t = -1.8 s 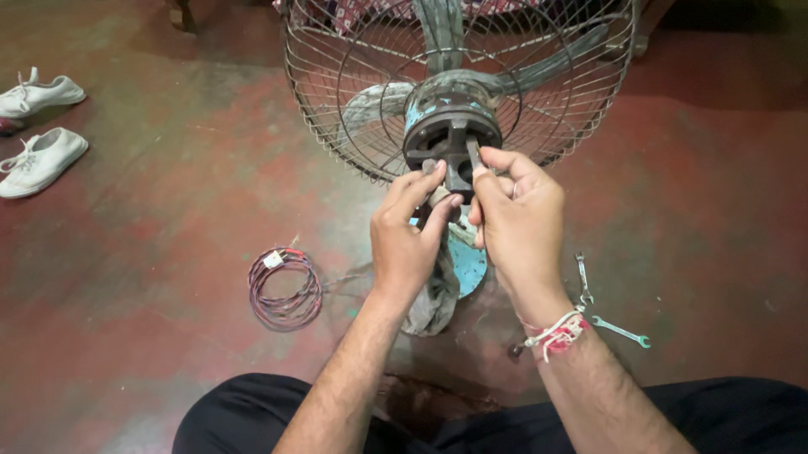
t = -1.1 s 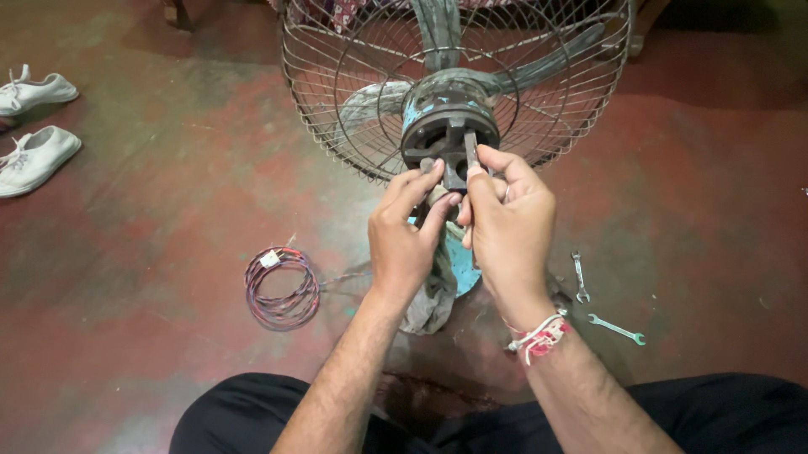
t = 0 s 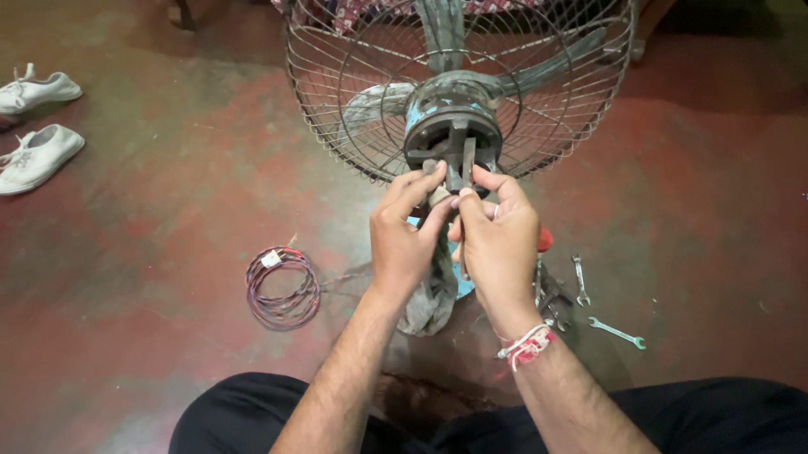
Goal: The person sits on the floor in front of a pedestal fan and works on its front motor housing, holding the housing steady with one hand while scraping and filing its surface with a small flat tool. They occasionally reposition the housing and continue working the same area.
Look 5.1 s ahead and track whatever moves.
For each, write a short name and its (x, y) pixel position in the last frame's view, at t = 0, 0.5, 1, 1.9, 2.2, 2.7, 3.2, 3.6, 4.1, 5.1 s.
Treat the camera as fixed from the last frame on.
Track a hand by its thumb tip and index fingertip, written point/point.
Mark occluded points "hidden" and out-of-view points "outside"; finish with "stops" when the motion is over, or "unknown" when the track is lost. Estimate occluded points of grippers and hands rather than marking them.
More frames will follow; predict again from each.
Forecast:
small flat metal blade: (467, 166) (466, 157) (473, 153) (493, 151) (541, 132) (486, 127) (478, 136) (474, 144) (481, 144) (480, 146)
left hand: (451, 202)/(440, 164) (446, 206)/(442, 166) (451, 203)/(447, 163) (460, 206)/(450, 166) (472, 206)/(452, 165) (470, 206)/(447, 169) (468, 207)/(448, 170) (468, 206)/(447, 170) (471, 206)/(450, 168) (474, 205)/(453, 169)
right hand: (465, 189)/(468, 172) (461, 173)/(464, 161) (465, 172)/(470, 158) (491, 193)/(497, 169) (547, 144)/(547, 136) (511, 125)/(507, 125) (518, 134)/(499, 136) (517, 147)/(492, 141) (524, 147)/(500, 141) (526, 157)/(498, 143)

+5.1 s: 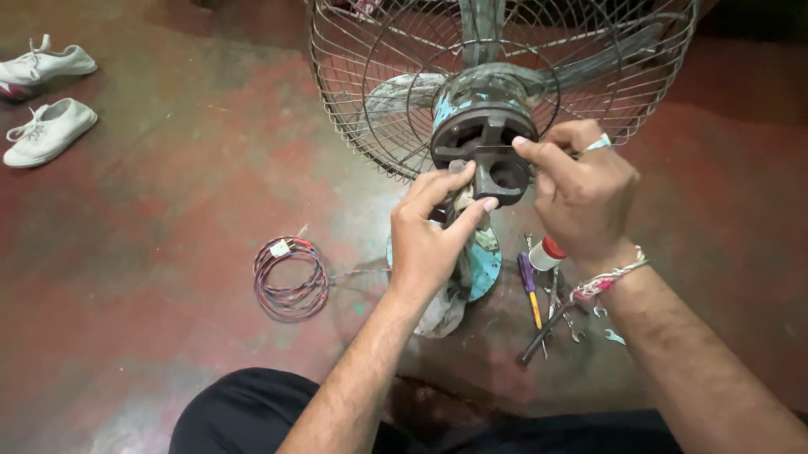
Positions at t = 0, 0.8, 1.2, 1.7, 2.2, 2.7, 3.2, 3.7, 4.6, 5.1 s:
small flat metal blade: (502, 145) (512, 130) (497, 145) (502, 126) (493, 146) (500, 146) (520, 144) (517, 140) (519, 150) (529, 154)
right hand: (550, 159)/(521, 142) (555, 144)/(536, 134) (529, 152)/(512, 148) (529, 145)/(519, 133) (529, 157)/(512, 144) (535, 157)/(517, 145) (554, 162)/(544, 148) (569, 157)/(541, 144) (564, 158)/(539, 146) (545, 160)/(538, 145)

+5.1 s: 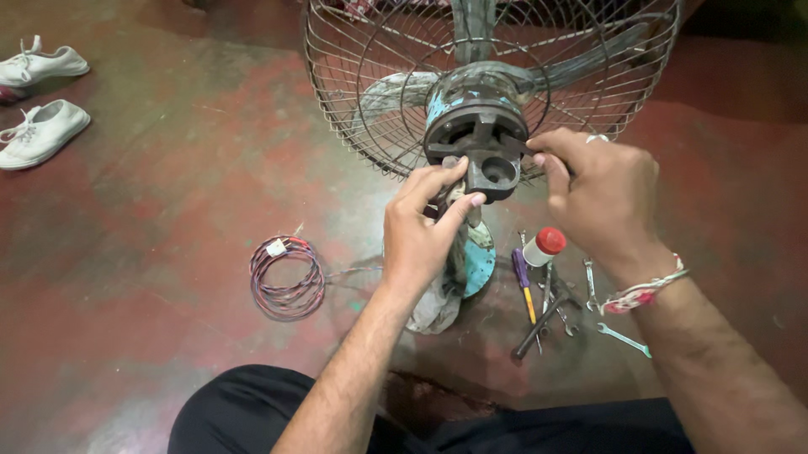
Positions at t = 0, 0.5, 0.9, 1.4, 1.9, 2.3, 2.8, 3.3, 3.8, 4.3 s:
right hand: (537, 157)/(531, 142) (541, 152)/(535, 143) (538, 157)/(532, 147) (536, 155)/(532, 146) (537, 150)/(532, 142) (537, 153)/(534, 148) (539, 151)/(533, 144) (533, 144)/(549, 147) (525, 142)/(537, 151) (521, 140)/(528, 150)

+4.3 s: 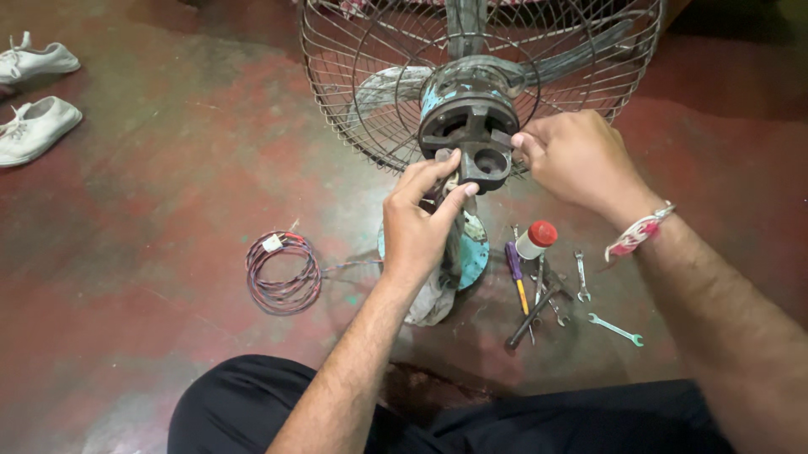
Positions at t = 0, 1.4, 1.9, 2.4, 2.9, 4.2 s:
right hand: (514, 137)/(522, 147) (516, 144)/(520, 150) (517, 144)/(530, 149) (519, 146)/(531, 157) (516, 141)/(531, 148) (515, 151)/(534, 161)

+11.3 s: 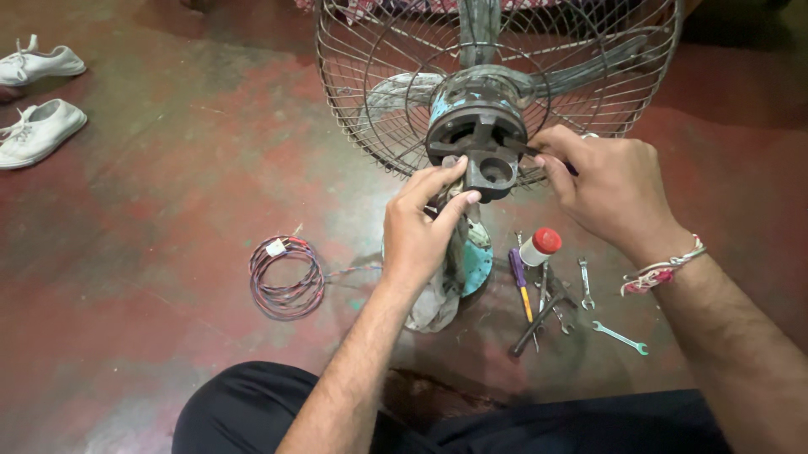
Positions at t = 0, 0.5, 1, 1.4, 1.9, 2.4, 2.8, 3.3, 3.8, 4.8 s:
small flat metal blade: (523, 149) (531, 166) (526, 156) (515, 152) (512, 158) (513, 160) (516, 158) (504, 153) (507, 151) (509, 157)
left hand: (474, 198)/(461, 161) (474, 198)/(462, 159) (474, 200)/(461, 162) (465, 195)/(451, 159) (462, 197)/(451, 161) (466, 197)/(454, 162) (465, 196)/(454, 160) (461, 193)/(450, 157) (482, 194)/(452, 154) (495, 191)/(453, 157)
right hand: (535, 157)/(538, 144) (545, 163)/(547, 162) (542, 161)/(543, 157) (531, 156)/(537, 155) (527, 160)/(532, 169) (525, 158)/(546, 182) (530, 159)/(548, 181) (509, 146)/(532, 173) (514, 149)/(535, 174) (527, 159)/(539, 177)

